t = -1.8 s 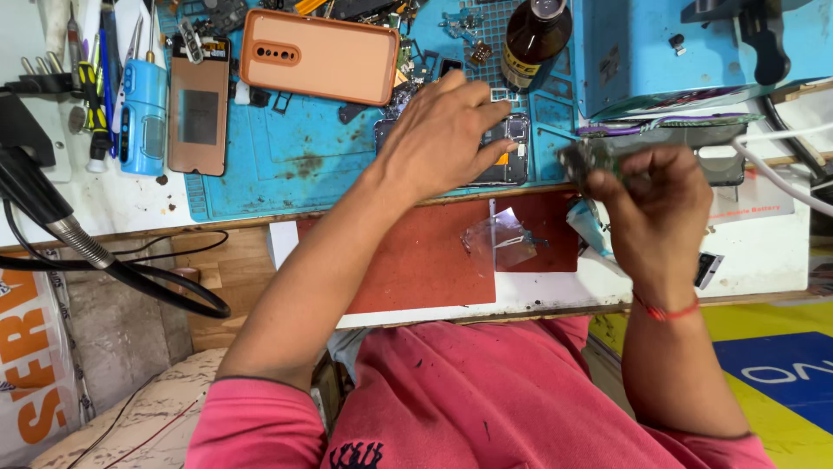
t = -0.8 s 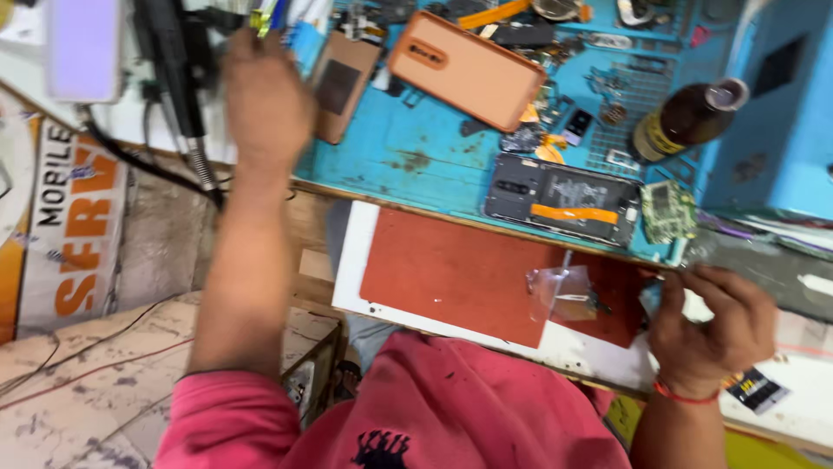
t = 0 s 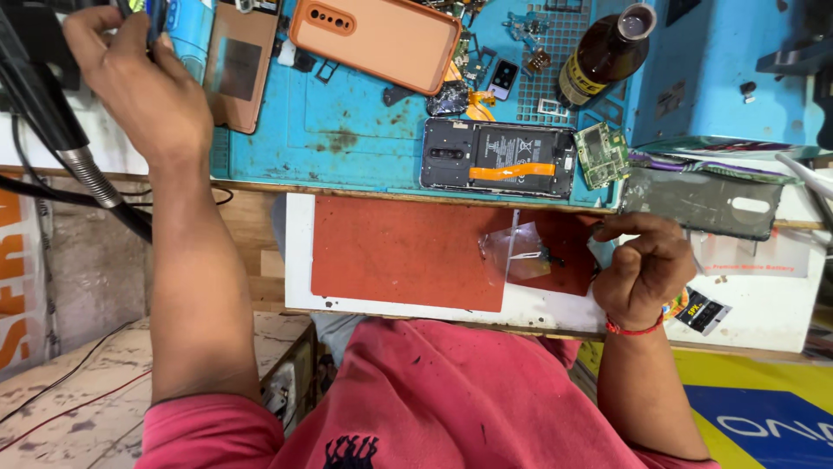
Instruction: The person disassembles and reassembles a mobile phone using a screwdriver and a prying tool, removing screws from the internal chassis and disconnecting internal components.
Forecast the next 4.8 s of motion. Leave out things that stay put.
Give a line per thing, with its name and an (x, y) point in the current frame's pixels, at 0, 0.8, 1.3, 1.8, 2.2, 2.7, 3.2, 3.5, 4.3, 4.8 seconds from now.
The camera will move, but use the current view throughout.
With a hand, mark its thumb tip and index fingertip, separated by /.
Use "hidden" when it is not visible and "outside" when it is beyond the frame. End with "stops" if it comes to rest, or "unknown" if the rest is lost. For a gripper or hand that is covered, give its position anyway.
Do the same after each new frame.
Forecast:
yellow and black screwdriver: (137, 7) (386, 113) (379, 114) stops
left hand: (152, 50)/(150, 25) (354, 156)/(362, 134) (499, 260)/(516, 237) (464, 258)/(458, 257) (501, 327)/(500, 298) (471, 287)/(459, 287) (475, 310)/(477, 288) (460, 272)/(455, 256) (420, 244)/(422, 248) (350, 146)/(334, 136)
right hand: (623, 253)/(633, 248) (623, 239)/(508, 223) (642, 297)/(498, 241) (618, 313)/(493, 239) (580, 334)/(467, 298) (555, 375)/(467, 293) (602, 351)/(477, 298) (656, 307)/(497, 267) (494, 348)/(467, 291) (478, 325)/(473, 321)

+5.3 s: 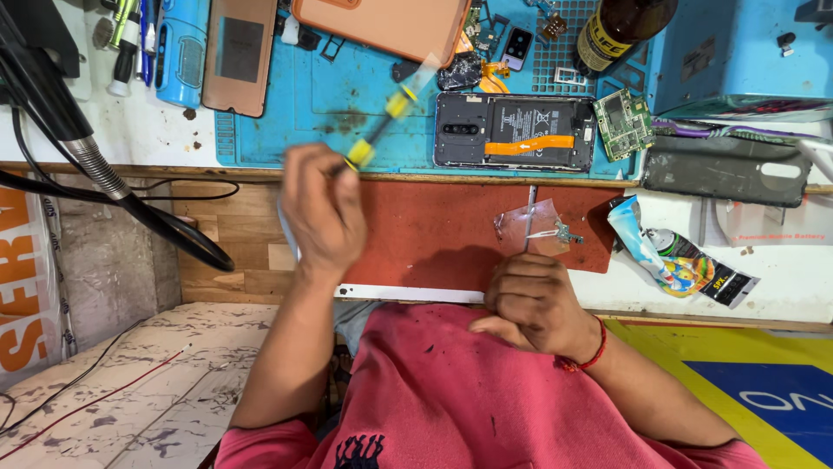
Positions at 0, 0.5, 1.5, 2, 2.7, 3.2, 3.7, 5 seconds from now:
yellow and black screwdriver: (381, 124) (549, 238) (546, 95) (542, 100) (514, 82) (502, 77) (490, 71) hidden
left hand: (354, 168)/(341, 162) (519, 295)/(499, 256) (448, 174)/(434, 156) (449, 177)/(434, 157) (445, 172)/(433, 155) (450, 168)/(440, 149) stops
right hand: (469, 329)/(507, 315) (534, 224)/(543, 211) (522, 104)/(588, 79) (528, 114)/(543, 94) (498, 108)/(506, 87) (504, 80)/(518, 47) (507, 86)/(522, 48) (518, 79)/(493, 57)

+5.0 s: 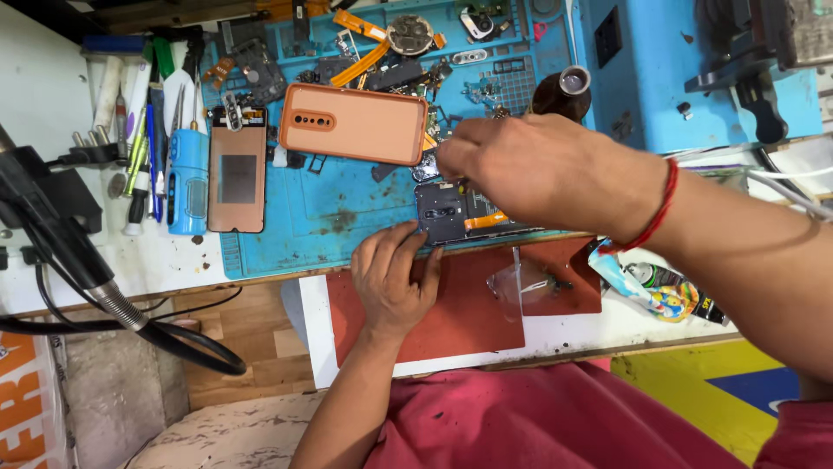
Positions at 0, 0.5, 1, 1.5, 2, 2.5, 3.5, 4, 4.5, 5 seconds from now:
yellow and black screwdriver: hidden (454, 193) (508, 207) (488, 201) (442, 190) (433, 193) hidden hidden (425, 193) (427, 183)
left hand: (437, 248)/(422, 234) (440, 248)/(421, 234) (457, 256)/(419, 211) (449, 249)/(421, 232) (450, 249)/(419, 233) (453, 251)/(421, 237) (455, 246)/(425, 233) stops
right hand: (481, 177)/(457, 162) (482, 184)/(460, 167) (516, 216)/(519, 199) (493, 205)/(499, 198) (463, 193)/(456, 181) (442, 195)/(438, 179) (451, 169)/(440, 151) (441, 183)/(419, 162) (459, 195)/(428, 180) (450, 185)/(404, 171)

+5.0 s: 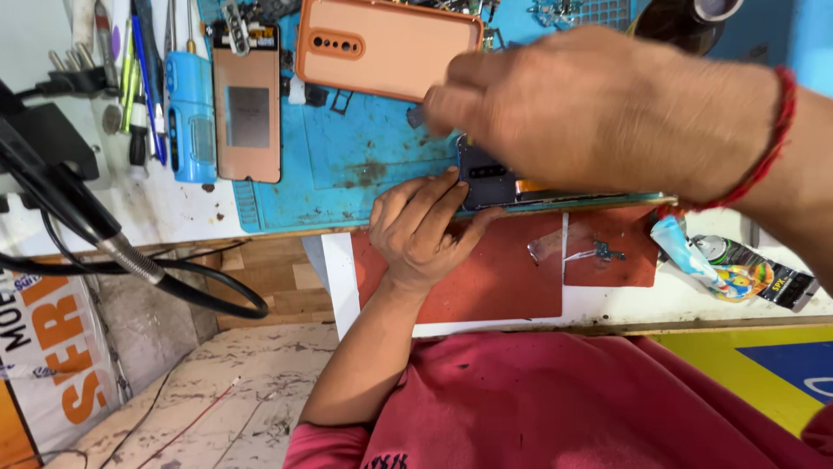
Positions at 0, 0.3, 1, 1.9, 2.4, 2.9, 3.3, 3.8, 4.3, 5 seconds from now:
yellow and black screwdriver: (474, 132) (476, 124) hidden hidden (543, 137) (596, 166) (600, 186) (568, 249) (561, 221) hidden
left hand: (496, 203)/(463, 189) (499, 202)/(463, 188) (496, 205)/(463, 189) (497, 204)/(461, 190) (497, 210)/(462, 186) (460, 160)/(459, 146) (452, 141)/(448, 135) (453, 154)/(446, 139) (475, 213)/(463, 188) (474, 212)/(458, 186)
right hand: (503, 137)/(445, 114) (484, 99)/(488, 61) (484, 136)/(485, 85) (478, 137)/(490, 82) (545, 138)/(569, 124) (608, 166)/(632, 170) (611, 191)/(636, 190) (573, 263)/(592, 258) (551, 220)/(577, 217) (513, 218)/(541, 199)

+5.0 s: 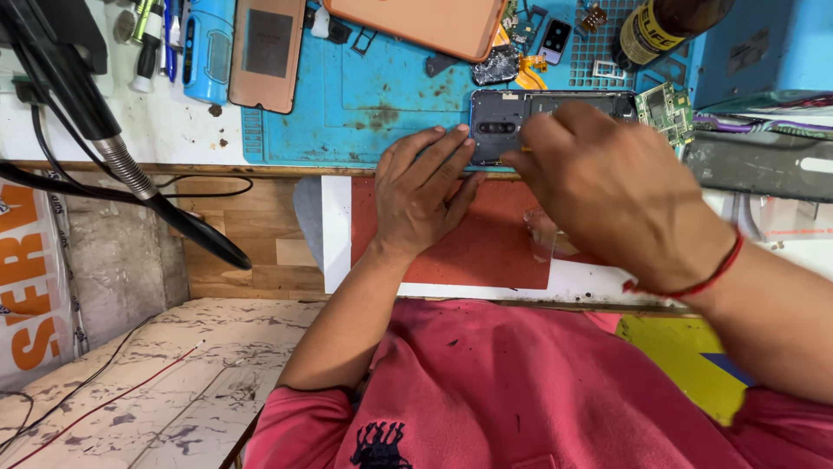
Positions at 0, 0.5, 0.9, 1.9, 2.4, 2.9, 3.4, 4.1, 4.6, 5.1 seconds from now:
yellow and black screwdriver: hidden hidden hidden (500, 149) (499, 148) (499, 148) (498, 148) (504, 141) (557, 130) (612, 203)
left hand: (480, 173)/(469, 141) (477, 173)/(461, 142) (477, 176)/(461, 144) (479, 173)/(464, 144) (480, 171)/(463, 139) (476, 171)/(461, 140) (476, 172)/(464, 140) (477, 173)/(471, 146) (472, 169)/(475, 162) (470, 156)/(468, 150)
right hand: (521, 172)/(550, 154) (535, 224)/(495, 162) (538, 189)/(508, 138) (543, 174)/(505, 110) (535, 205)/(492, 131) (530, 227)/(473, 153) (541, 160)/(523, 108) (515, 149)/(510, 110) (559, 143)/(572, 110) (611, 213)/(644, 202)

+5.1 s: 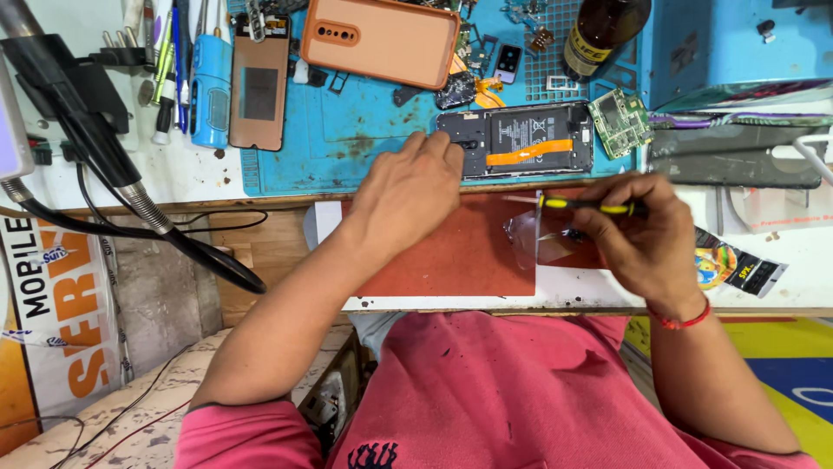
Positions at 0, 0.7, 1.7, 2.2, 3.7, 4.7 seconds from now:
yellow and black screwdriver: (582, 205) (590, 233) (663, 197) (516, 90) (492, 84) hidden
left hand: (440, 171)/(439, 166) (517, 164)/(507, 161) (464, 171)/(448, 145) (466, 174)/(444, 160) stops
right hand: (583, 215)/(611, 202) (600, 246)/(626, 249) (675, 184)/(763, 166) (512, 88)/(572, 77) (485, 86)/(538, 67) (446, 78)/(437, 64)

